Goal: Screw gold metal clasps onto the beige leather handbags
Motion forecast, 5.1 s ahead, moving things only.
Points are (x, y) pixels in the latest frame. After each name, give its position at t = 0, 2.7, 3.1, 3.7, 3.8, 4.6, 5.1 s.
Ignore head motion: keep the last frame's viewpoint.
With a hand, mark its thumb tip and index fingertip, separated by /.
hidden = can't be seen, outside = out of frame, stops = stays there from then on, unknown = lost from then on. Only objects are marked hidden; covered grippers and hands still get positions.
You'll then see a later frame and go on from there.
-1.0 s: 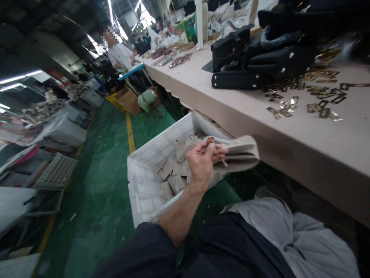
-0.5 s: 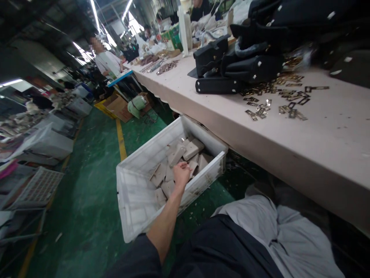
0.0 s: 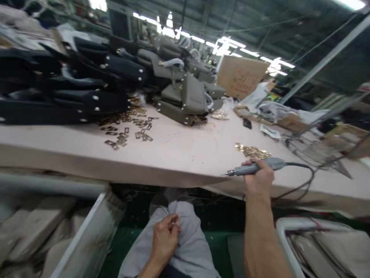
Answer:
beige leather handbag: hidden (310, 263) (328, 272) outside (228, 265) (192, 264) (204, 254)
grey electric screwdriver: (256, 167) (245, 160) stops
right hand: (261, 153)/(260, 159) outside outside outside outside (213, 232)/(206, 235) (219, 225)/(211, 226)

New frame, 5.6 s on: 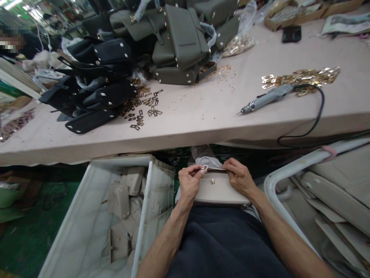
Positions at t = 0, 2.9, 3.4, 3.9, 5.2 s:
beige leather handbag: (217, 188) (216, 184) (215, 188) (210, 191) (208, 193)
gold metal clasp: hidden (309, 66) (290, 109) (202, 167) (201, 180)
left hand: (204, 170)/(203, 167) (200, 174)/(199, 172) (201, 174)/(201, 171) (201, 177)/(202, 174) (202, 179)/(205, 174)
right hand: (229, 168)/(221, 170) (305, 66)/(311, 67) (289, 108)/(295, 112) (201, 168)/(203, 164) (197, 176)/(199, 175)

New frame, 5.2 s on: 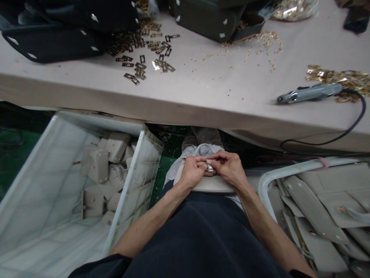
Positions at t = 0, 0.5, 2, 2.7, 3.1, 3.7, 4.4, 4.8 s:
beige leather handbag: (212, 181) (210, 181) (213, 182) (216, 180) (218, 181) (219, 182) (219, 182) (206, 184)
gold metal clasp: (210, 167) (210, 165) (212, 155) (217, 157) (219, 156) (219, 155) (219, 154) (215, 160)
left hand: (212, 166)/(215, 161) (214, 165)/(210, 158) (212, 156)/(217, 151) (216, 155)/(217, 153) (219, 158)/(223, 156) (228, 161)/(223, 157) (224, 161)/(223, 160) (221, 166)/(218, 168)
right hand: (208, 161)/(208, 161) (211, 161)/(211, 163) (215, 152)/(212, 156) (219, 152)/(218, 156) (223, 151)/(219, 152) (222, 152)/(220, 154) (223, 155)/(220, 156) (220, 156)/(217, 162)

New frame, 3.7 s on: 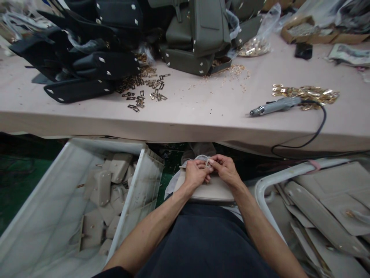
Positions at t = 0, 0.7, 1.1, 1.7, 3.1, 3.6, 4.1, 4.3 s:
beige leather handbag: (210, 189) (211, 189) (199, 192) (192, 186) hidden (197, 181) (200, 183) (200, 185)
gold metal clasp: (208, 164) (208, 163) (204, 168) (194, 168) hidden (190, 163) (195, 162) (196, 164)
metal clasp backing plate: hidden hidden hidden hidden hidden (167, 110) (196, 157) (196, 162)
left hand: (215, 169)/(212, 165) (214, 169)/(212, 169) (210, 173)/(208, 175) (200, 168)/(195, 164) unknown
right hand: (209, 161)/(209, 163) (210, 163)/(209, 165) (206, 164)/(207, 170) (191, 162)/(195, 166) (165, 110)/(164, 111) (167, 111)/(167, 107) (196, 156)/(195, 156) (196, 160)/(196, 159)

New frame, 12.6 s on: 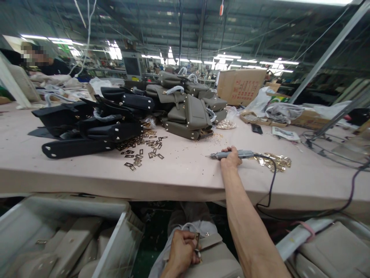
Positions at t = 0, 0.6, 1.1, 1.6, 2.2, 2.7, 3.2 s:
beige leather handbag: (209, 259) (209, 262) (208, 264) (208, 272) (203, 277) (201, 277) outside
grey electric screwdriver: (233, 154) (235, 155) (234, 156) (247, 198) (225, 231) (221, 233) (215, 230)
right hand: (232, 146)/(234, 150) (234, 147)/(236, 152) (234, 147)/(236, 152) (246, 183)/(248, 188) (216, 214)/(220, 217) (210, 217)/(213, 220) (199, 221)/(203, 223)

